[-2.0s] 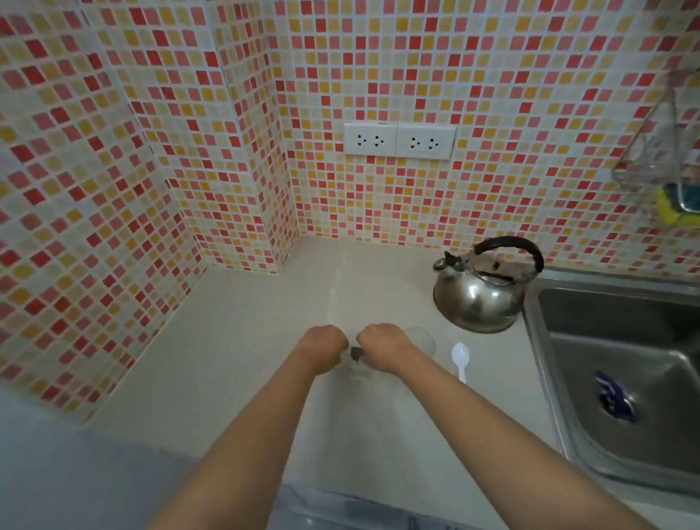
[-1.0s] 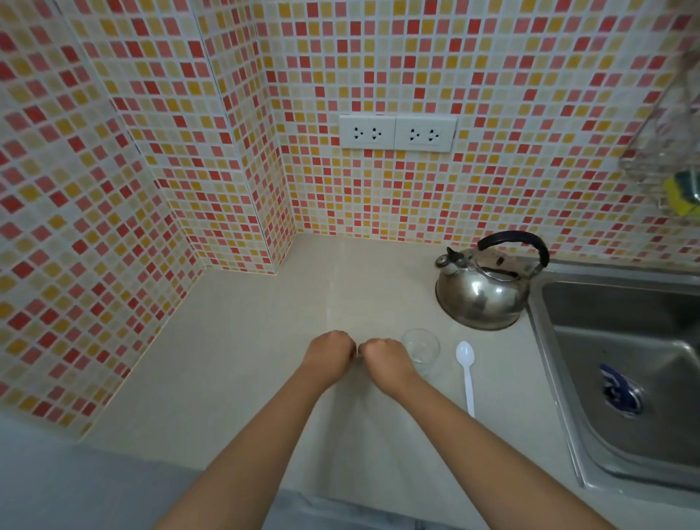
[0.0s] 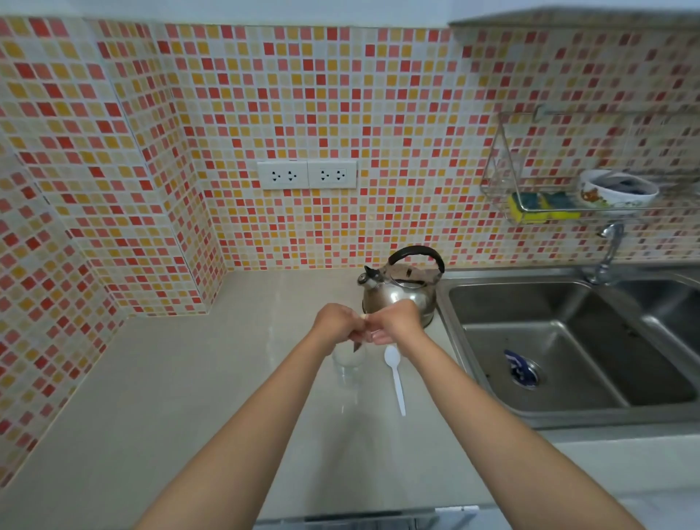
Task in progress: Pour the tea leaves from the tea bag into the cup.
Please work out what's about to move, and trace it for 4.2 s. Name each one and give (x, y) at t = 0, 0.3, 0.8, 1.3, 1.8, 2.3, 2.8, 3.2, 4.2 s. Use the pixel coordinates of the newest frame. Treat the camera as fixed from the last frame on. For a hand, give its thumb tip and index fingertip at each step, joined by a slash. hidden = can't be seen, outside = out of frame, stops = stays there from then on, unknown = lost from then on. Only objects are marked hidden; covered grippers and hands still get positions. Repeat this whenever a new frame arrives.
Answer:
small clear plastic tea bag: (359, 335) (351, 337) (352, 333) (353, 320) (351, 322) (349, 325) (346, 323) (332, 327) (327, 324)
white plastic spoon: (396, 376) (396, 376) (396, 376) (396, 376) (396, 376) (396, 376) (396, 376) (396, 376) (396, 316)
left hand: (369, 331)/(364, 334) (361, 328)/(359, 330) (347, 330)/(345, 333) (348, 317)/(347, 304) (364, 326)/(357, 302) (364, 335)/(356, 304) (358, 329)/(352, 305) (348, 332)/(342, 307) (340, 333)/(338, 305)
right hand: (363, 322)/(369, 330) (363, 322)/(363, 327) (358, 324)/(359, 334) (362, 319)/(366, 325) (362, 314)/(362, 323) (366, 322)/(361, 321) (364, 316)/(359, 316) (398, 348)/(401, 352) (418, 336)/(405, 329)

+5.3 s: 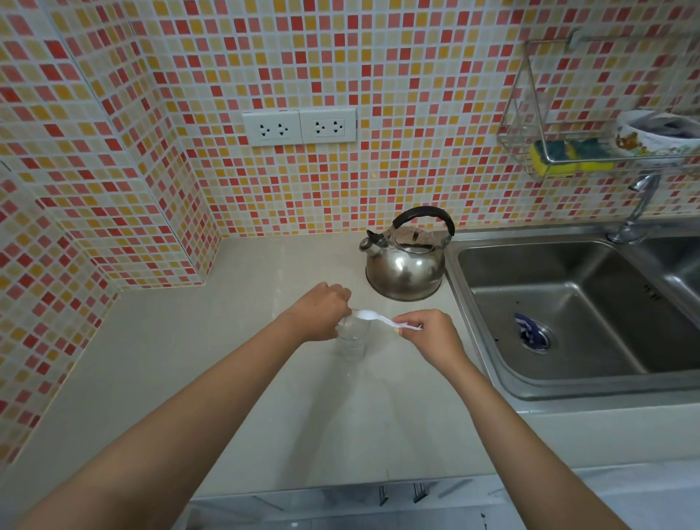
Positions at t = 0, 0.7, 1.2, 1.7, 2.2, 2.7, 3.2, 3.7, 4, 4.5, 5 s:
small clear plastic tea bag: (346, 314) (358, 322) (365, 323) (364, 321) (362, 321) (357, 315) (350, 311) (347, 313) (345, 310) (354, 292) (356, 301)
white plastic spoon: (387, 320) (390, 328) (389, 329) (387, 327) (385, 326) (382, 320) (405, 310) (407, 360) stops
left hand: (342, 326)/(347, 313) (346, 315)/(351, 312) (355, 322)/(357, 316) (346, 313)/(352, 308) (346, 318)/(353, 307) (345, 314)/(357, 300) (343, 317)/(351, 297) (344, 321)/(349, 299) (350, 322)/(351, 296) (367, 300)/(354, 282) (351, 294)/(350, 293)
right hand: (401, 331)/(393, 322) (408, 333)/(398, 325) (411, 330)/(396, 326) (410, 329)/(395, 323) (403, 328)/(393, 320) (398, 326)/(388, 320) (423, 319)/(416, 322) (406, 369)/(411, 375) (406, 356)/(414, 354) (367, 295)/(367, 299) (364, 293)/(363, 294)

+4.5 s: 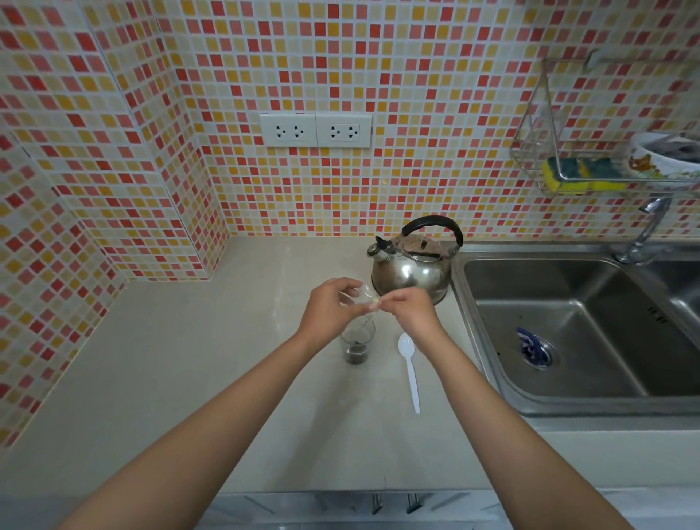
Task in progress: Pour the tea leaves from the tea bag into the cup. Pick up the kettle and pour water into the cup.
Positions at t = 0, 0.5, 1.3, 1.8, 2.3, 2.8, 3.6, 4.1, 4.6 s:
small clear plastic tea bag: (362, 297) (364, 306) (363, 308) (363, 310) (349, 297) (286, 333) (291, 352) (299, 356) (299, 356)
left hand: (374, 306)/(362, 287) (358, 299)/(357, 298) (359, 294)/(358, 294) (361, 296)/(363, 295) (337, 301)/(335, 302) (275, 336)/(274, 335) (279, 356)/(280, 353) (276, 323)/(275, 322) (375, 240)/(371, 232)
right hand: (374, 301)/(374, 305) (371, 299)/(370, 299) (372, 290)/(371, 293) (368, 294)/(367, 298) (368, 294)/(366, 298) (311, 336)/(305, 341) (312, 350)/(311, 352) (288, 346)/(292, 340) (424, 235)/(431, 216)

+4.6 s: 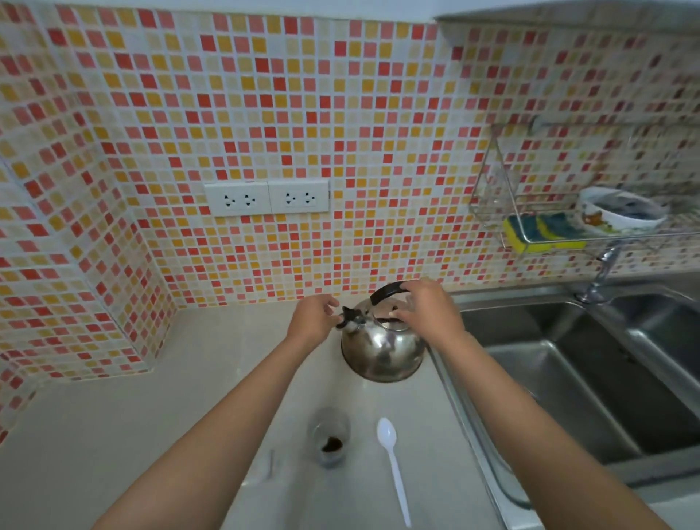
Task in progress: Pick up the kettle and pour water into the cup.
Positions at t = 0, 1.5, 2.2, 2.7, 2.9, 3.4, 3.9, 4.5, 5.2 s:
steel kettle with black handle: (383, 341) (415, 378) (423, 400) (420, 397) (419, 396) (422, 393) (424, 391) (426, 387) (428, 385)
left hand: (342, 316)/(336, 305) (336, 371)/(332, 349) (330, 407)/(327, 401) (327, 411)/(323, 397) (325, 412)/(320, 397) (329, 410)/(324, 394) (331, 407)/(325, 394) stops
right hand: (394, 309)/(400, 287) (370, 342)/(351, 323) (352, 378)/(337, 366) (342, 380)/(328, 369) (339, 380)/(323, 368) (339, 381)/(325, 368) (341, 380)/(328, 368) stops

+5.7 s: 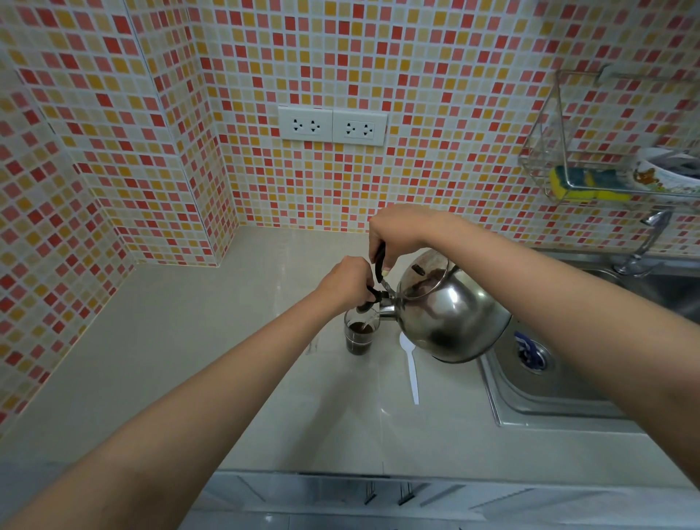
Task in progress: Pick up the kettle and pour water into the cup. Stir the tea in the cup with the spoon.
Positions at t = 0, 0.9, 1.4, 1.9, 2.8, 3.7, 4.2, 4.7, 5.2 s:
white plastic spoon: (411, 365) (411, 365) (411, 365) (411, 365) (411, 365) (411, 365) (410, 364) (399, 317) (367, 312)
steel kettle with black handle: (452, 306) (450, 308) (447, 305) (439, 256) (417, 268) stops
left hand: (373, 295)/(369, 286) (372, 295)/(368, 288) (371, 284)/(369, 273) (394, 221)/(390, 212) (382, 238)/(381, 238) (366, 307)/(359, 282) (363, 350)/(357, 312) stops
right hand: (384, 271)/(374, 262) (384, 270)/(372, 259) (402, 257)/(387, 248) (445, 205)/(445, 203) (433, 232)/(424, 229) (416, 325)/(421, 314) (413, 376)/(420, 379) (407, 316)/(405, 319) (366, 309)/(366, 314)

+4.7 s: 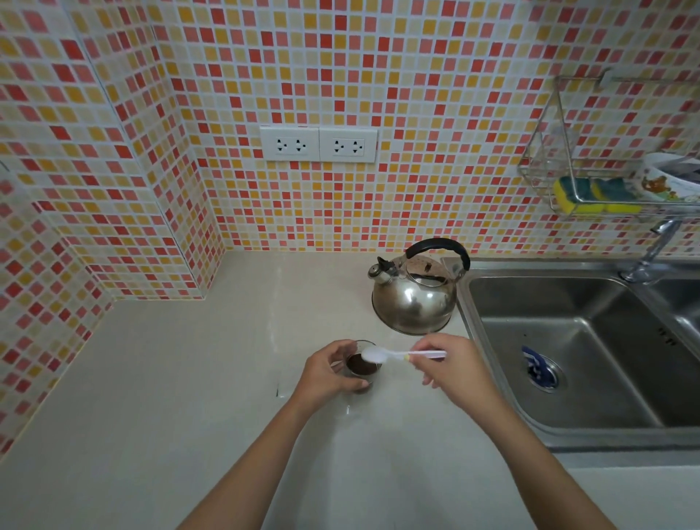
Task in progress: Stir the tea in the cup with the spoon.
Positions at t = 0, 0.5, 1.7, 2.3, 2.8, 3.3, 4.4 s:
white plastic spoon: (404, 355) (368, 348) (363, 355) (363, 355) (374, 351) (364, 351) (367, 357)
right hand: (413, 357)/(411, 362) (366, 348)/(367, 352) (366, 347)/(361, 352) (364, 348)/(360, 353) (373, 342)/(370, 351) (365, 344)/(361, 351) (368, 349)/(366, 357)

